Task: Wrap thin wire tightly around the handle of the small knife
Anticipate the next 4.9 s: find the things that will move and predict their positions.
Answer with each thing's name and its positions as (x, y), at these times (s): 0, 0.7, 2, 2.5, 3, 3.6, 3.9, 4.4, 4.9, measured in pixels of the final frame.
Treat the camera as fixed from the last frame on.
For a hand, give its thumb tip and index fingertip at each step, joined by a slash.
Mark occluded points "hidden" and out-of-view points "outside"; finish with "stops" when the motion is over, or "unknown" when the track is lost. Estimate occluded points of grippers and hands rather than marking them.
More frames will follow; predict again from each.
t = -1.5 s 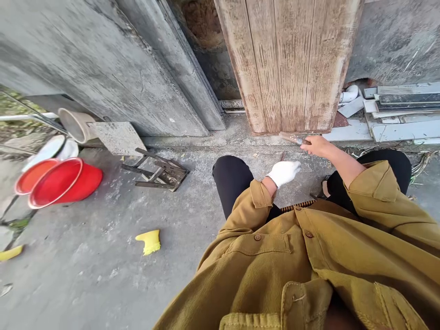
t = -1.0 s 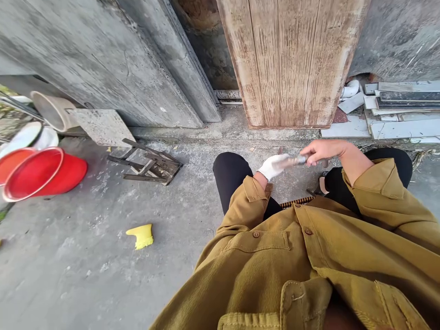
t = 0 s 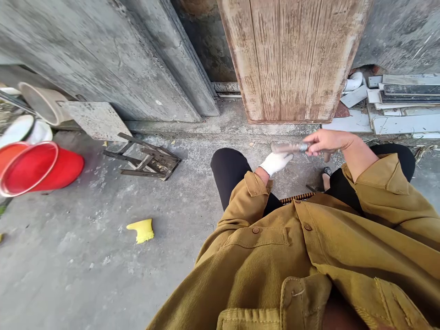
wooden knife handle with wire wrapping: (304, 147) (303, 155) (300, 154) (303, 154) (303, 143) (302, 155) (303, 168) (301, 135) (302, 168)
thin tool with reddish handle: hidden hidden (263, 154) (259, 161) (257, 164) (254, 167) hidden hidden hidden
left hand: (291, 155)/(291, 158) (291, 153)/(290, 154) (292, 158)/(293, 159) (297, 161)/(297, 163) (296, 158)/(297, 157) (297, 162)/(297, 162) (292, 153)/(292, 153) (303, 162)/(301, 161) (295, 157)/(294, 158)
right hand: (307, 154)/(309, 154) (305, 159)/(308, 159) (303, 159)/(308, 160) (304, 159)/(308, 158) (303, 151)/(309, 150) (303, 159)/(306, 159) (308, 174)/(312, 170) (299, 139)/(303, 142) (308, 174)/(311, 170)

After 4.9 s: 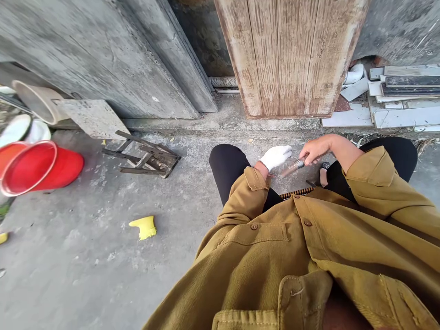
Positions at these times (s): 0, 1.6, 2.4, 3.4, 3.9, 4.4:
wooden knife handle with wire wrapping: (301, 163) (302, 130) (295, 149) (297, 157) (301, 140) (297, 146)
right hand: (307, 169)/(310, 165) (299, 138)/(307, 139) (296, 154)/(305, 153) (300, 159)/(304, 161) (298, 144)/(304, 144) (299, 150)/(304, 151)

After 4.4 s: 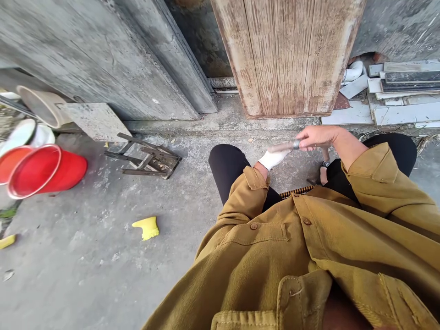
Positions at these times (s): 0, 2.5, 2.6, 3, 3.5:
wooden knife handle with wire wrapping: (296, 145) (296, 141) (296, 155) (306, 126) (302, 142)
left hand: (290, 148)/(291, 151) (296, 158)/(291, 165) unknown
right hand: (298, 149)/(303, 150) (296, 146)/(301, 146) (299, 159)/(305, 156) (298, 130)/(305, 135) (301, 145)/(307, 146)

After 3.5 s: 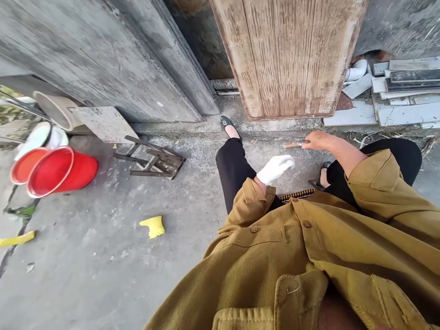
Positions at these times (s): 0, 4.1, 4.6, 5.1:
wooden knife handle with wire wrapping: (303, 144) (301, 164) (295, 125) (293, 150)
thin tool with reddish handle: hidden (282, 179) (280, 177) (281, 167)
left hand: (292, 163)/(291, 169) (288, 150)/(282, 155) (296, 157)/(291, 162) (288, 153)/(286, 160)
right hand: (302, 147)/(309, 148) (305, 167)/(310, 164) (289, 132)/(293, 133) (297, 158)/(298, 157)

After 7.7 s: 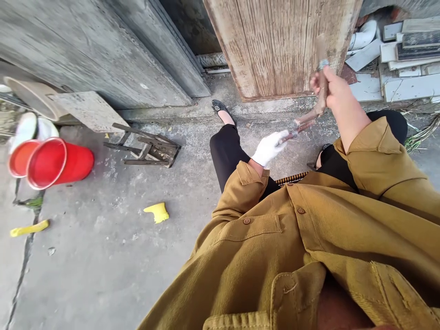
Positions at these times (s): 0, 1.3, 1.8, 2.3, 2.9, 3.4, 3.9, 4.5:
wooden knife handle with wire wrapping: (322, 78) (294, 121) (292, 106) (289, 143) (293, 122) (300, 60) (304, 56) (309, 52)
coil of thin wire: hidden (282, 138) (278, 142) (270, 137) (265, 111) (267, 103) (275, 97) (288, 94)
thin tool with reddish handle: (291, 135) (302, 149) stops
left hand: (283, 142)/(287, 133) (286, 140)/(286, 144) (285, 141)/(282, 147) (277, 133)/(274, 139) (278, 110)/(273, 120) (278, 99)/(272, 110) (285, 89)/(280, 104) (293, 81)/(294, 98)
right hand: (323, 68)/(318, 73) (291, 132)/(299, 126) (286, 116)/(295, 119) (294, 144)/(296, 145) (289, 125)/(299, 120) (292, 53)/(299, 67) unknown

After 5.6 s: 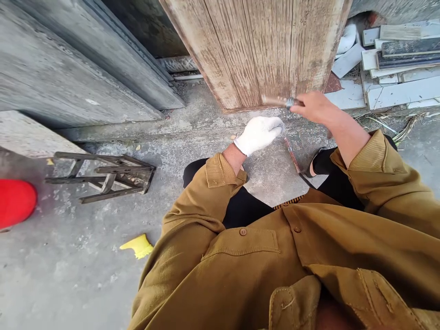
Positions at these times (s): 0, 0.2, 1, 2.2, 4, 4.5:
wooden knife handle with wire wrapping: (292, 104) (290, 144) (296, 106) (291, 122) (310, 139) hidden
right hand: (286, 115)/(294, 115) (294, 144)/(295, 142) (278, 114)/(282, 105) (280, 117)/(274, 110) (303, 131)/(301, 135) unknown

